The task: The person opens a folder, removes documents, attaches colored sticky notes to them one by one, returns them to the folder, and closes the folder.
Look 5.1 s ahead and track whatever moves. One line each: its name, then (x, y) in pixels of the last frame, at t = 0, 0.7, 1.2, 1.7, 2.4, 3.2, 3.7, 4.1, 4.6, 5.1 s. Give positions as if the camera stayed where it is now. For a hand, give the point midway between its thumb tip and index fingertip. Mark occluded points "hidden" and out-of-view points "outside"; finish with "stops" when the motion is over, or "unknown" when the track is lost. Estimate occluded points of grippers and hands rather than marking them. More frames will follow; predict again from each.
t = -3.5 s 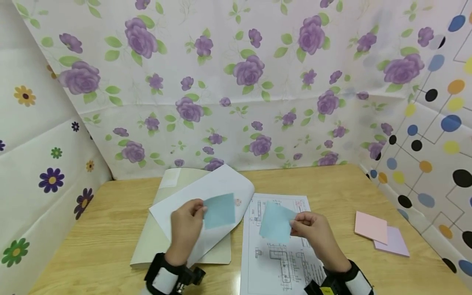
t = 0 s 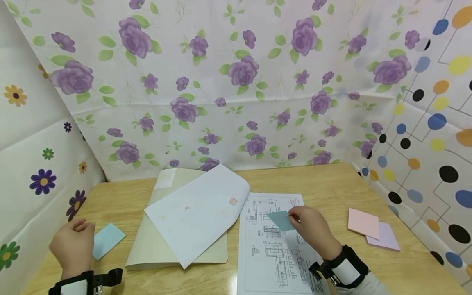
single blue sticky note: (281, 220) (270, 214) (269, 221) (268, 224) (274, 232) (276, 231) (276, 232) (270, 235) (267, 233) (273, 229)
left hand: (88, 221) (102, 212) (107, 209) (108, 209) (122, 207) (241, 264) (244, 274) stops
right hand: (285, 216) (276, 210) (274, 219) (267, 232) (275, 225) (276, 221) (275, 220) (262, 220) (256, 218) (270, 217)

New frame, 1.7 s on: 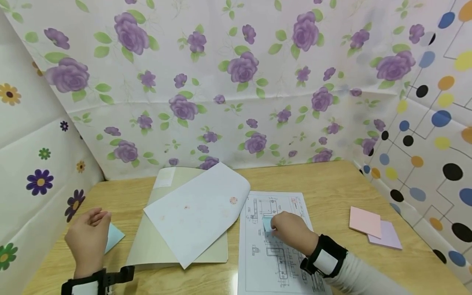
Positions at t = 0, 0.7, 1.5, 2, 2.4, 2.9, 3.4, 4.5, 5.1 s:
single blue sticky note: (268, 224) (275, 231) (277, 231) (277, 231) (271, 234) (268, 233) (274, 228) stops
left hand: (106, 209) (121, 207) (242, 263) (244, 274) (243, 276) (243, 277) (244, 276) (235, 253) (169, 215)
right hand: (268, 231) (275, 224) (276, 220) (275, 219) (263, 219) (256, 217) (270, 216) (276, 216) (287, 210)

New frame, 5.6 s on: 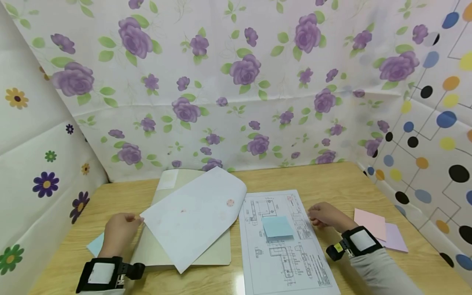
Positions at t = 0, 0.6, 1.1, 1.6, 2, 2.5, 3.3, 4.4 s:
left hand: (139, 216) (147, 212) (166, 210) (190, 207) (219, 208) (257, 224) (287, 262) (235, 235)
right hand: (304, 213) (306, 216) (306, 217) (305, 217) (305, 218) (305, 218) (305, 221) (312, 224)

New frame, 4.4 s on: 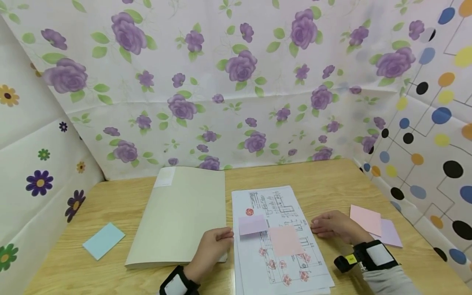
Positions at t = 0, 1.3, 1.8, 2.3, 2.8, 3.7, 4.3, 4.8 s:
left hand: (232, 233) (235, 241) (231, 240) (227, 236) (207, 233) (204, 249) (202, 240) (190, 226)
right hand: (309, 220) (296, 228) (302, 227) (303, 232) (303, 231) (303, 231) (304, 231) (308, 231)

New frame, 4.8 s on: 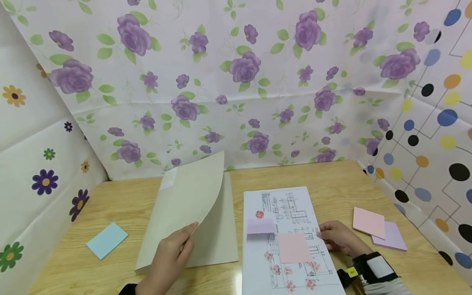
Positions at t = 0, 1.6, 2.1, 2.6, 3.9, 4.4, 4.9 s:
stapled technical drawing documents: (285, 240) (306, 235) (296, 238) (282, 234) (263, 238) (255, 232) (251, 222)
beige clip folder: (190, 213) (209, 212) (211, 214) (208, 213) (205, 214) stops
left hand: (194, 227) (168, 213) (168, 213) (165, 210) stops
right hand: (311, 233) (327, 231) (320, 232) (311, 222) (289, 236) (282, 231) (279, 220)

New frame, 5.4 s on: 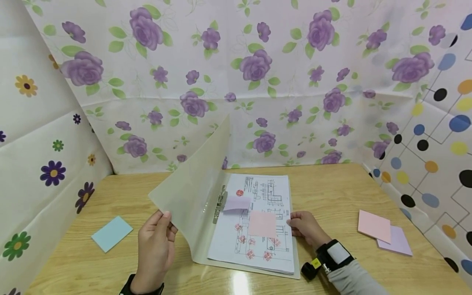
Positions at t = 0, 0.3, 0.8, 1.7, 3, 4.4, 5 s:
stapled technical drawing documents: (254, 220) (255, 222) (255, 223) (255, 222) (246, 227) stops
right hand: (283, 218) (283, 219) (282, 222) (282, 220) (225, 192) (220, 185) (213, 196)

